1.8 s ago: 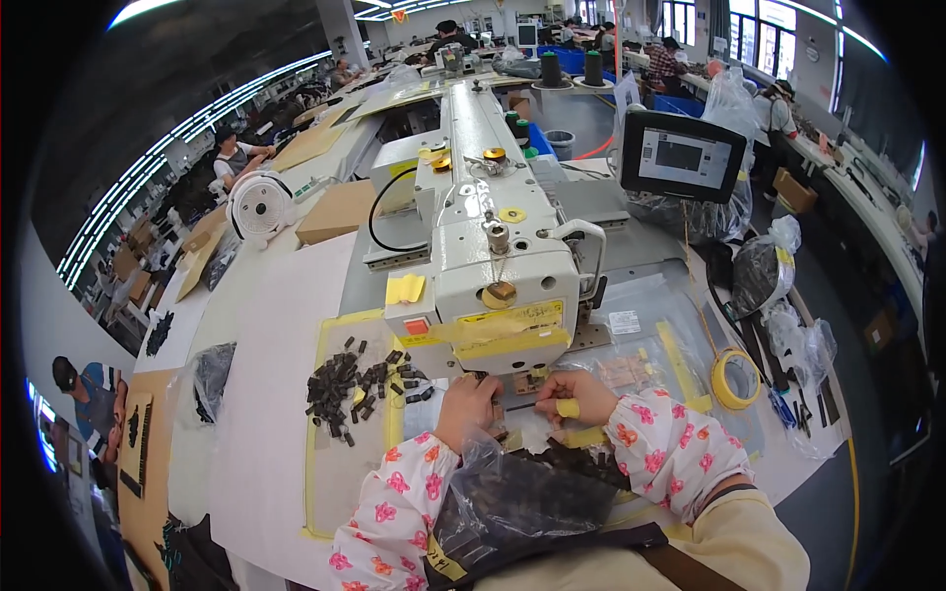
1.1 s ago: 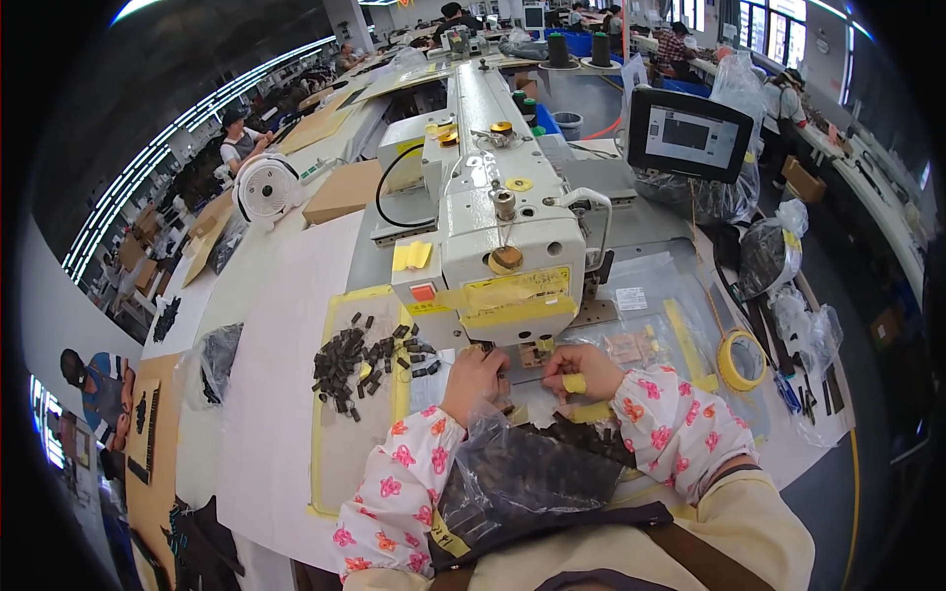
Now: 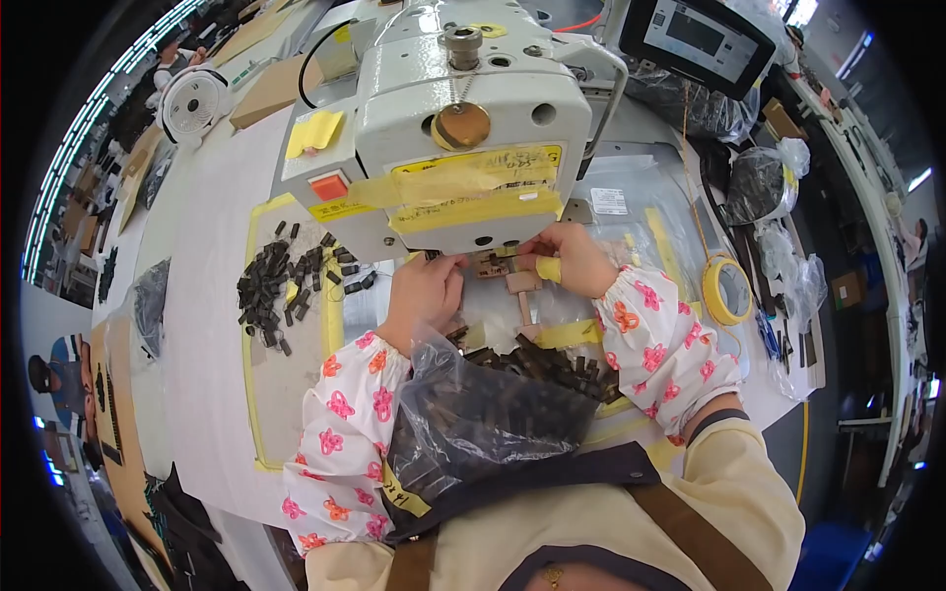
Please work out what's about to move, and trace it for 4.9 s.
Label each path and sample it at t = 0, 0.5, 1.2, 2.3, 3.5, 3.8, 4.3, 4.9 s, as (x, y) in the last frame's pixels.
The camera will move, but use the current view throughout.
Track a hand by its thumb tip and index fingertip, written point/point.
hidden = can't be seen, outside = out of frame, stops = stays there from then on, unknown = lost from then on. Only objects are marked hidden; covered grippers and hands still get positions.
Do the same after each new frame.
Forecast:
short black webbing strip: (504, 254) (501, 273) (498, 275) (500, 272) (501, 281) (511, 262) stops
left hand: (453, 273)/(463, 265) (458, 283)/(463, 261) (476, 286)/(478, 274) (482, 287)/(479, 265) (486, 285)/(483, 281) (455, 274)/(468, 262) (461, 279)/(479, 268) (460, 277)/(481, 266)
right hand: (526, 263)/(524, 254) (528, 277)/(528, 268) (522, 278)/(522, 270) (531, 280)/(533, 273) (531, 291)/(518, 279) (538, 269)/(531, 260) stops

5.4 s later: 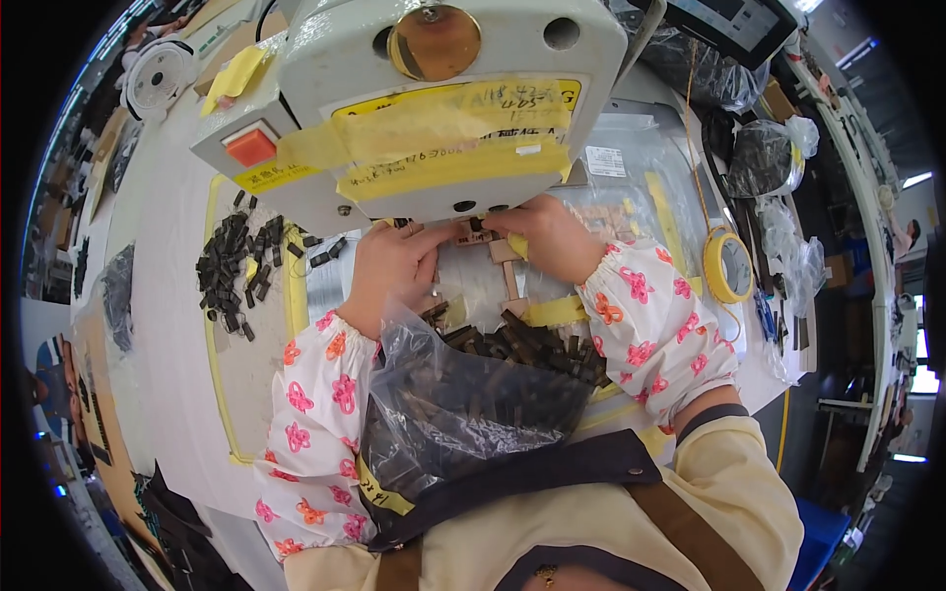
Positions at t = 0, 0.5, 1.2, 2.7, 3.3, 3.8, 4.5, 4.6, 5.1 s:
short black webbing strip: hidden hidden hidden hidden hidden hidden (492, 255) (488, 236) (493, 223)
left hand: (430, 248)/(454, 233) (432, 247)/(455, 235) (445, 251)/(476, 229) (434, 246)/(455, 223) (374, 250)/(370, 243) (448, 233)/(457, 215) (435, 219)/(445, 203) (428, 216)/(438, 200) (450, 232)/(444, 223)
right hand: (510, 232)/(491, 223) (508, 233)/(489, 226) (507, 231)/(493, 224) (511, 227)/(484, 219) (500, 314)/(483, 296) (483, 362)/(468, 340) (517, 258)/(513, 247) (515, 233)/(512, 226) (514, 226)/(509, 214)

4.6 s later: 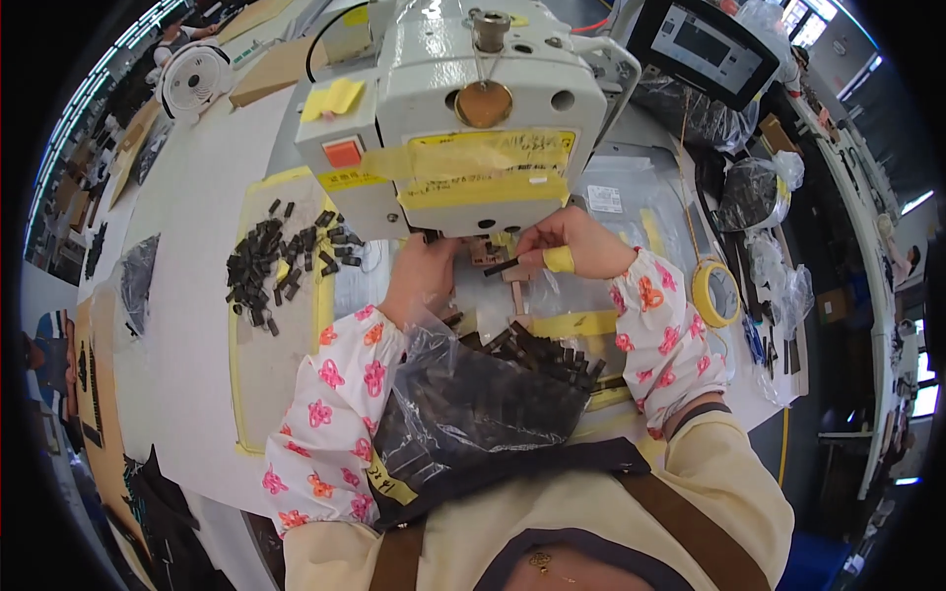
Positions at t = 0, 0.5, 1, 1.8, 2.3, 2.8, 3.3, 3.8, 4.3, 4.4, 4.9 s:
short black webbing strip: (501, 267) (505, 258) (501, 255) (498, 257) (502, 254) (491, 253) stops
left hand: (450, 248)/(459, 234) (468, 262)/(463, 254) (458, 266)/(470, 256) (457, 263)/(468, 257) (466, 272)/(491, 259) (455, 266)/(468, 264) (473, 291)/(495, 270) (447, 270)/(469, 256) stops
right hand: (525, 266)/(522, 260) (524, 261)/(519, 250) (529, 267)/(522, 261) (531, 265)/(522, 257) (515, 265)/(506, 253) (519, 265)/(502, 257) (517, 271)/(503, 263) (515, 264)/(501, 256) stops

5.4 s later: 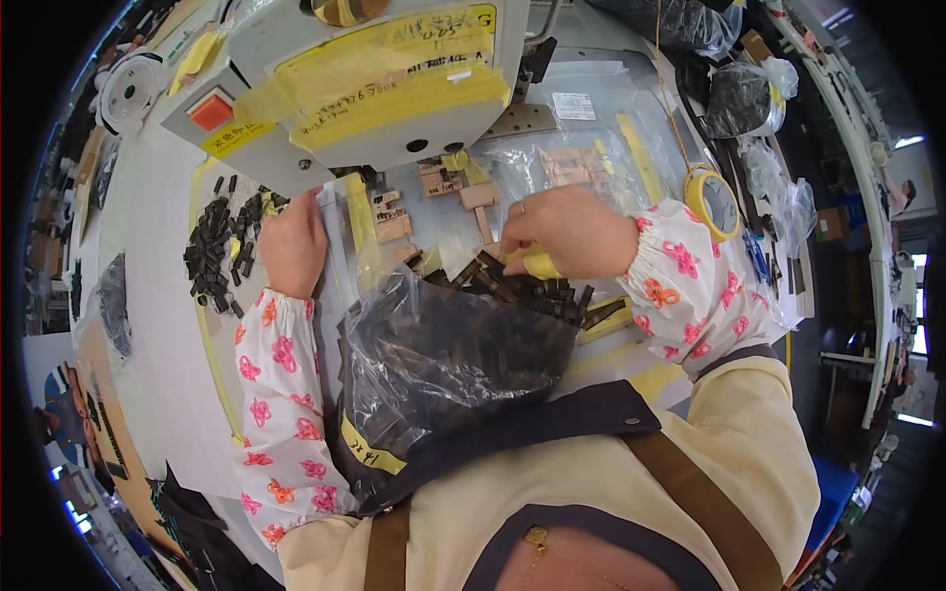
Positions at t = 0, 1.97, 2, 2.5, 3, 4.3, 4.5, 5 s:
left hand: (318, 206)/(319, 192) (414, 198)/(427, 183) (414, 197)/(427, 182) (409, 192)/(421, 177) (409, 186)/(423, 171) (408, 196)/(429, 173) (403, 199)/(421, 183) (407, 194)/(426, 174)
right hand: (517, 255)/(509, 238) (501, 181)/(486, 171) (501, 180)/(486, 171) (498, 180)/(481, 171) (468, 171)/(462, 162) (476, 180)/(468, 176) (473, 185)/(464, 180) (482, 187)/(460, 177)

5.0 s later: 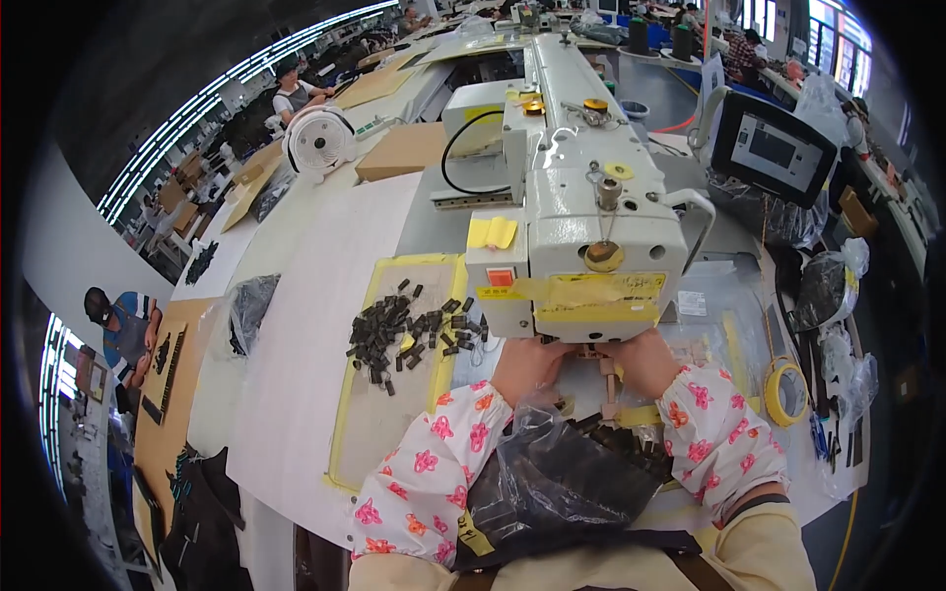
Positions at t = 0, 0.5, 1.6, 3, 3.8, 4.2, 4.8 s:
short black webbing strip: hidden hidden hidden hidden (579, 373) (584, 353) (599, 342)
left hand: (560, 350)/(578, 340) (560, 356)/(579, 343) (564, 352)/(569, 342) (570, 358)/(577, 340) (558, 346)/(561, 329) (568, 346)/(565, 341) (559, 345)/(561, 337)
right hand: (615, 360)/(601, 348) (623, 359)/(601, 346) (613, 349)/(603, 340) (591, 426)/(588, 410) (594, 377)/(598, 369) (602, 355)/(599, 346) (613, 350)/(613, 339)

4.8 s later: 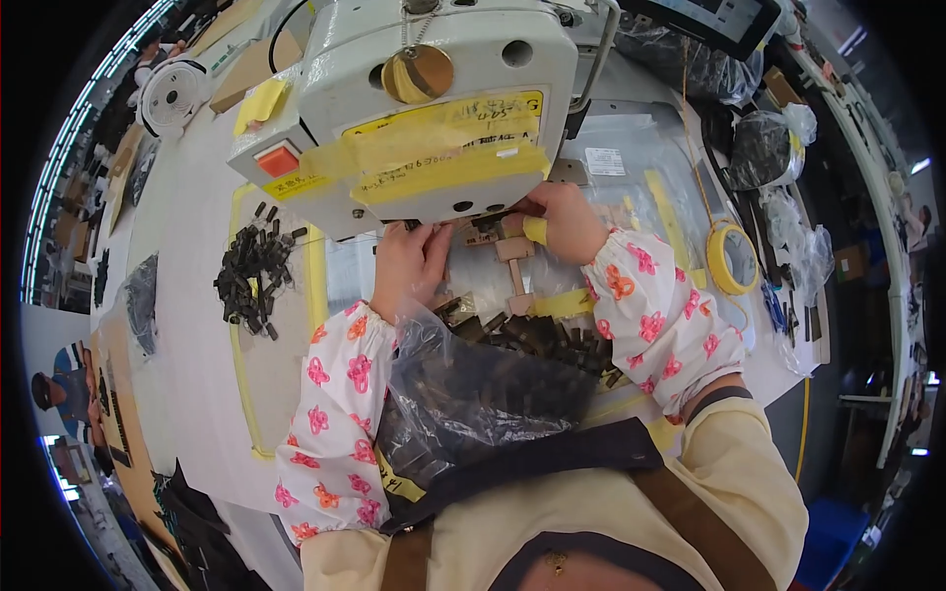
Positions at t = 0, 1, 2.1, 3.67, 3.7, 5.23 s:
left hand: (441, 232)/(442, 222) (459, 249)/(478, 235) (455, 257)/(479, 233) (436, 249)/(447, 209) (441, 254)/(453, 214) (373, 261)/(374, 258)

